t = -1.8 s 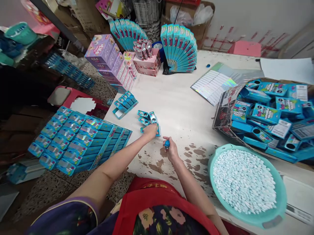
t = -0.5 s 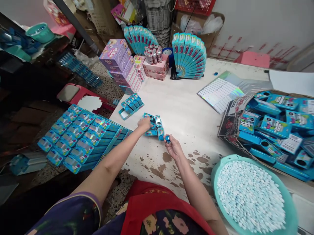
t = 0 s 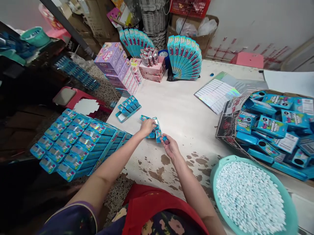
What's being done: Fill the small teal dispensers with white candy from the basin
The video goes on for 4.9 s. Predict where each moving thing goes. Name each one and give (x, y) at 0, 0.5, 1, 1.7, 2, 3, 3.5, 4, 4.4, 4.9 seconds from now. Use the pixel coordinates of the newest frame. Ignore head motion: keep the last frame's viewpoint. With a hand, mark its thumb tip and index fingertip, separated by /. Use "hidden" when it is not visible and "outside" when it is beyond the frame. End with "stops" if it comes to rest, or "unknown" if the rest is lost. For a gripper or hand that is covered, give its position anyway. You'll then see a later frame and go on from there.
teal display tray of dispensers: (128, 108) (128, 108) (128, 108) (128, 108) (128, 108) (145, 99) (190, 125) (183, 150) (184, 159) (187, 157)
small teal dispenser: (151, 136) (151, 136) (151, 136) (151, 136) (151, 136) (151, 136) (151, 136) (151, 136) (151, 136) (154, 143)
small blue caps: (165, 139) (167, 137) (162, 138) hidden hidden (182, 87) stops
left hand: (156, 128)/(156, 127) (156, 127)/(155, 121) (146, 122)/(146, 121) (148, 121)/(145, 117) (134, 113)/(132, 113) (151, 106)/(151, 108) (186, 138)/(186, 139) (170, 156)/(174, 144) (160, 155)/(161, 148) (152, 139)/(161, 135)
right hand: (164, 135)/(164, 135) (166, 137)/(168, 137) (162, 136)/(162, 134) (172, 140)/(172, 140) (179, 139)/(180, 141) (185, 117)/(185, 117) (207, 135)/(208, 133) (190, 158)/(200, 158) (201, 149)/(206, 147) (179, 167)/(187, 164)

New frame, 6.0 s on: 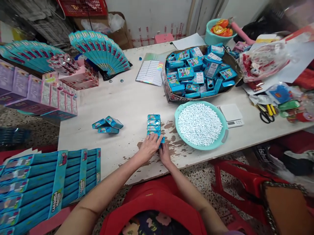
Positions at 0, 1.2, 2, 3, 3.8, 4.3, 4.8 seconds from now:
teal display tray of dispensers: (154, 127) (154, 131) (155, 133) hidden hidden (162, 133) (162, 133)
small teal dispenser: (156, 136) (155, 140) (155, 140) hidden hidden (164, 141) (164, 141)
left hand: (154, 144)/(161, 136) (162, 152)/(168, 147) (141, 144)/(151, 143) (152, 91)/(151, 87) (138, 81)/(138, 83) (147, 80)/(148, 82) (150, 76)/(149, 77)

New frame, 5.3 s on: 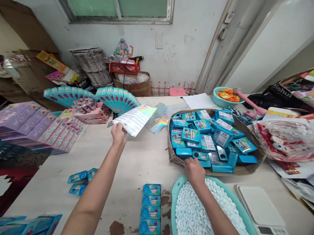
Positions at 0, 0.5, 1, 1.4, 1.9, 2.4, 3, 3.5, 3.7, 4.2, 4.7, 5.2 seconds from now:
holographic sticker sheet: (134, 119) outside hidden outside outside outside outside outside outside outside outside outside
left hand: (121, 120)/(120, 125) (133, 226)/(136, 218) outside outside outside outside outside outside outside outside outside outside
right hand: (186, 161)/(186, 164) outside outside outside outside outside outside outside outside outside outside outside

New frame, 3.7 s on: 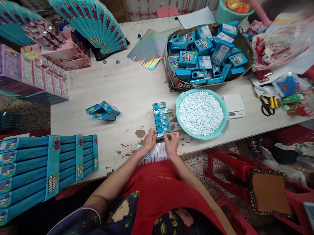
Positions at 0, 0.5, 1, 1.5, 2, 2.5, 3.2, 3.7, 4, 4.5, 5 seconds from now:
left hand: (157, 135)/(157, 135) (153, 146)/(157, 136) (146, 147)/(146, 149) (145, 144)/(146, 146) (156, 146)/(155, 149) (157, 129)/(156, 128) (151, 131)/(150, 126) (155, 128)/(156, 126) (156, 128)/(155, 127) (144, 153)/(143, 150) (145, 152)/(144, 152)
right hand: (165, 134)/(165, 135) (171, 132)/(172, 133) (150, 149)/(148, 143) (150, 153)/(148, 150) (159, 141)/(159, 144) (165, 127)/(166, 129) (166, 127)/(169, 128) (167, 127)/(171, 127) (167, 126)/(170, 127) (153, 150)/(152, 147) (152, 149)/(153, 148)

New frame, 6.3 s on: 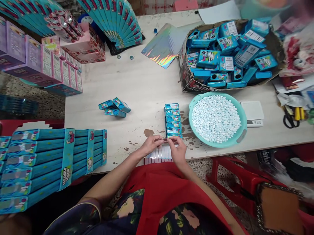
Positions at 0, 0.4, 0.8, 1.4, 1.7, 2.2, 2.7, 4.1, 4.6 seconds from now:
left hand: (165, 141)/(163, 143) (167, 124)/(167, 123) (165, 125)/(163, 124) (150, 137)/(148, 139) (151, 146)/(150, 142) (149, 144)/(149, 145) (148, 138)/(150, 138) (166, 129)/(163, 124) (149, 146)/(148, 143)
right hand: (169, 139)/(169, 139) (177, 124)/(176, 124) (177, 124)/(178, 123) (230, 138)/(252, 137) (160, 148)/(158, 145) (154, 150)/(149, 144) (153, 148)/(153, 150) (181, 117)/(180, 114) (153, 145)/(152, 141)

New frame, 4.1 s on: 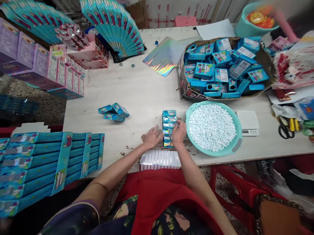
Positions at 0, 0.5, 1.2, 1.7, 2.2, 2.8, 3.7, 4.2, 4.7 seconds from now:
holographic sticker sheet: (160, 160) (160, 160) (161, 160) (159, 159) (159, 159) (159, 159) (161, 169) (171, 172) (199, 180)
left hand: (163, 135)/(161, 130) (146, 152)/(145, 149) (145, 149)/(144, 149) (154, 141)/(153, 145) (162, 118)/(163, 117) (162, 122)/(161, 122) (145, 156)/(146, 150) (151, 171)/(149, 156) (159, 175)/(156, 172)
right hand: (178, 124)/(177, 121) (149, 151)/(149, 147) (144, 158)/(144, 158) (159, 138)/(159, 140) (172, 119)/(172, 119) (171, 118)/(177, 115) (179, 168)/(181, 163) (192, 169)/(193, 163) (236, 167)/(252, 160)

